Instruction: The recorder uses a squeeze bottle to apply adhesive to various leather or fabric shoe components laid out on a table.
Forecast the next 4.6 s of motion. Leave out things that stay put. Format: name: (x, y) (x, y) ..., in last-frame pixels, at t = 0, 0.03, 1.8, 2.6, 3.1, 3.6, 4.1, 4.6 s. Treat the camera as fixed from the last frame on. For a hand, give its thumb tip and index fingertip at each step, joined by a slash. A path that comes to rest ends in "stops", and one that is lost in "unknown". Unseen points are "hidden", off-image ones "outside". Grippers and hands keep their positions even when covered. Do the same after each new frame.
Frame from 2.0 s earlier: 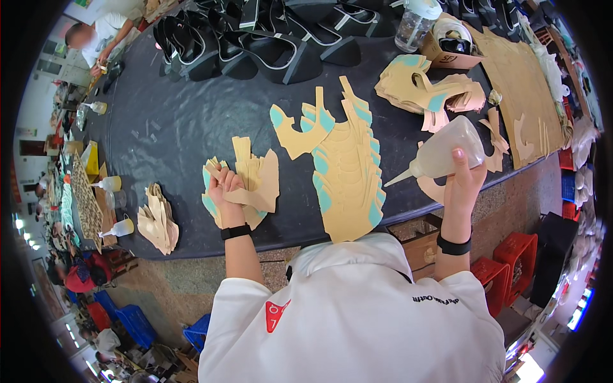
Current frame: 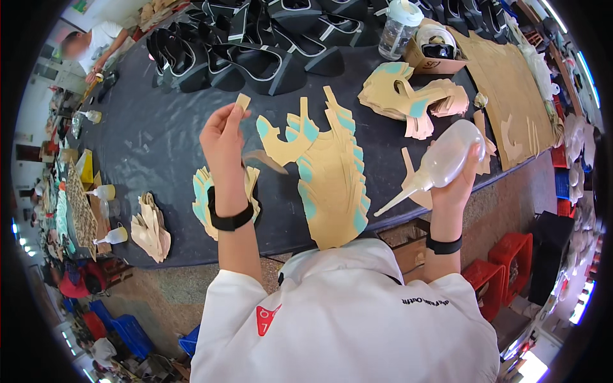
translucent glue squeeze bottle: (446, 159) (446, 159) (427, 147) (433, 144) (438, 147) (451, 163) (458, 170) (446, 167)
tan shoe upper piece with teal patches: (255, 151) (254, 150) (286, 157) (286, 157) hidden hidden hidden hidden
tan shoe upper piece with teal patches: hidden hidden (205, 199) (309, 230) (292, 200) (289, 152) (290, 148) (283, 161)
left hand: (237, 108)/(239, 104) (242, 107)/(243, 104) (209, 182)/(215, 184) (340, 206)/(345, 203) (283, 157)/(290, 158) (318, 124)/(320, 127) (278, 110)/(282, 113) (283, 126)/(287, 131)
right hand: (480, 145)/(456, 131) (480, 146)/(458, 132) (460, 132)/(436, 117) (466, 132)/(444, 116) (472, 134)/(450, 119) (480, 153)/(463, 140) (489, 162)/(470, 148) (477, 155)/(459, 142)

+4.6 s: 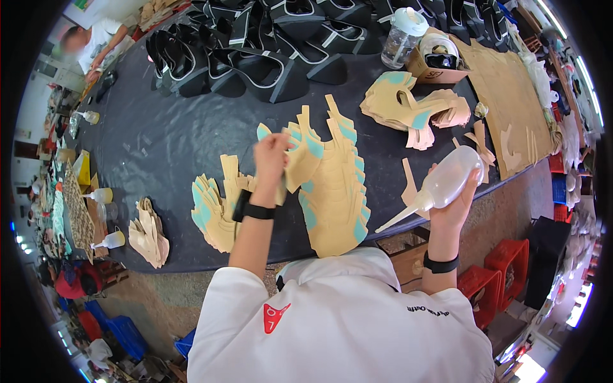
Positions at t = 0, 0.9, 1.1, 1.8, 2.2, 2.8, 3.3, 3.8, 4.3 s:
translucent glue squeeze bottle: (447, 180) (448, 188) (444, 186) (422, 174) (427, 158) (432, 159) (430, 155) (426, 166) (431, 171)
tan shoe upper piece with teal patches: hidden hidden hidden (208, 221) (275, 255) (308, 252) (300, 252) (271, 176) (287, 174)
left hand: (284, 135)/(288, 140) (315, 129)/(297, 115) (271, 160)/(259, 152) (206, 218)/(206, 211) (289, 218)/(294, 208) (336, 223)/(338, 220) (331, 214)/(331, 211) (278, 134)/(279, 131) (315, 142)/(303, 135)
right hand: (478, 170)/(461, 156) (479, 179)/(461, 163) (473, 176)/(457, 162) (452, 160)/(432, 146) (461, 146)/(436, 129) (462, 148)/(444, 132) (462, 145)/(439, 129) (455, 154)/(433, 140) (462, 159)/(442, 146)

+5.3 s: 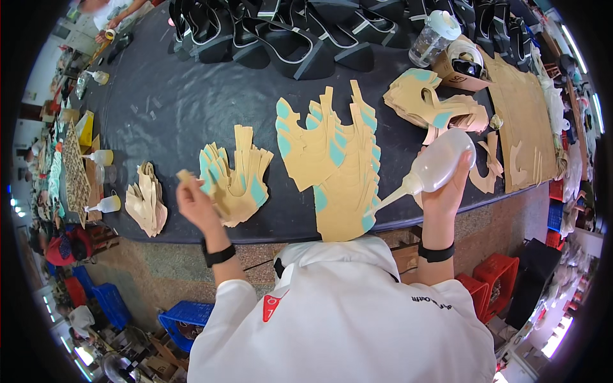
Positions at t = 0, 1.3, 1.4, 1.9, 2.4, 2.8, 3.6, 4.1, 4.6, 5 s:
translucent glue squeeze bottle: (439, 164) (446, 151) (442, 148) (444, 167) (433, 175) (420, 169) (432, 156) (434, 156) (435, 156) (437, 167)
tan shoe upper piece with teal patches: (211, 194) (339, 219) (339, 214) (298, 162) (309, 154) (312, 169) stops
tan shoe upper piece with teal patches: hidden hidden hidden hidden hidden (231, 187) (323, 246) (335, 226) (349, 222) (367, 181)
left hand: (191, 179)/(193, 175) (345, 195)/(346, 192) (344, 194)/(346, 191) (301, 140)/(303, 138) (337, 146)/(325, 129) (259, 168)/(250, 165) (314, 190)/(317, 186) (347, 202)/(346, 198) (342, 197)/(342, 193) (283, 148)/(283, 141)
right hand: (472, 154)/(451, 136) (476, 144)/(455, 127) (472, 142)/(453, 126) (475, 160)/(456, 144) (462, 165)/(443, 151) (448, 158)/(429, 146) (466, 149)/(445, 131) unknown

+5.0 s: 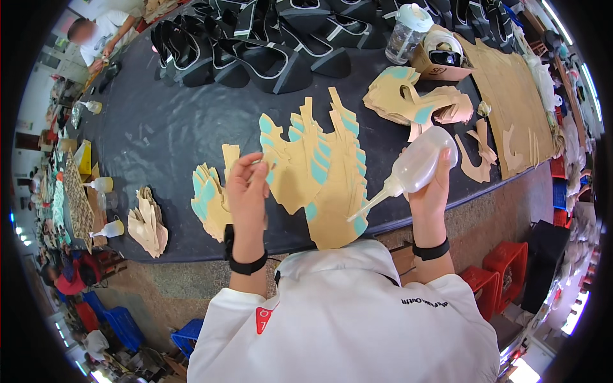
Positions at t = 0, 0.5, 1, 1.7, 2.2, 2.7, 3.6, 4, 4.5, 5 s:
translucent glue squeeze bottle: (420, 163) (421, 170) (408, 167) (419, 152) (419, 152) (420, 151) (418, 176) (415, 174) (402, 168) (403, 163)
tan shoe upper piece with teal patches: (251, 191) (289, 184) (287, 192) (287, 192) (287, 192) (287, 192) hidden hidden hidden hidden
tan shoe upper piece with teal patches: hidden hidden (222, 211) (318, 233) (303, 236) (308, 238) (290, 194) (303, 204) stops
left hand: (263, 163)/(262, 156) (319, 151)/(315, 147) (243, 187)/(238, 186) (321, 207)/(324, 203) (326, 207)/(329, 203) (323, 207)/(328, 204) (320, 158)/(319, 160) (266, 172)/(249, 166) (236, 184)/(231, 180) (204, 190)/(213, 185)
right hand: (447, 150)/(427, 138) (449, 157)/(428, 145) (437, 150)/(417, 140) (449, 144)/(431, 127) (449, 144)/(432, 129) (450, 143)/(433, 128) (445, 162)/(427, 149) (445, 160)/(425, 149) (429, 151)/(408, 143) (433, 146)/(412, 136)

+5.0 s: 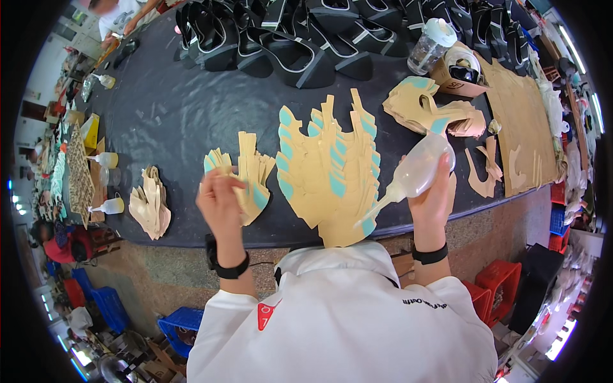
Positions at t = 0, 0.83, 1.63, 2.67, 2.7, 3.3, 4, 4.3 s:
translucent glue squeeze bottle: (420, 168) (432, 159) (432, 173) (425, 171) (426, 172) (433, 159) stops
tan shoe upper piece with teal patches: (230, 196) (313, 229) (285, 205) (309, 210) (309, 210) hidden hidden hidden
tan shoe upper piece with teal patches: hidden hidden hidden (227, 206) (225, 205) (315, 234) (331, 235) (325, 232)
left hand: (220, 174)/(229, 171) (339, 203)/(342, 199) (310, 174)/(313, 173) (239, 179)/(235, 177) (234, 179)/(231, 177) (325, 201)/(326, 197) (338, 204)/(339, 201) (339, 206)/(340, 201)
right hand: (449, 154)/(429, 143) (461, 151)/(443, 136) (460, 163)/(441, 149) (456, 160)/(438, 148) (456, 160)/(438, 148) (464, 152)/(445, 133) (463, 156)/(445, 141) (465, 154)/(445, 138)

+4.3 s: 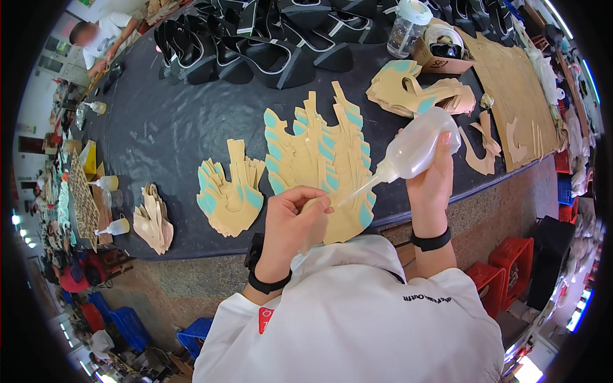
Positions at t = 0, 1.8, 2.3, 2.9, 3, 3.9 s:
translucent glue squeeze bottle: (420, 145) (420, 156) (435, 153) (437, 150) (436, 151) (434, 159)
tan shoe upper piece with teal patches: (314, 228) (308, 207) hidden hidden hidden hidden
tan shoe upper piece with teal patches: hidden (192, 217) (339, 241) (324, 237) (337, 238) (280, 224)
left hand: (325, 200)/(327, 196) (172, 204)/(160, 198) (334, 200)/(338, 197) (343, 201)/(346, 199) (343, 200)/(346, 198) (303, 194)/(304, 196)
right hand: (452, 133)/(431, 119) (450, 143)/(432, 132) (464, 145)/(445, 128) (466, 144)/(451, 130) (465, 142)/(448, 129) (464, 148)/(443, 135)

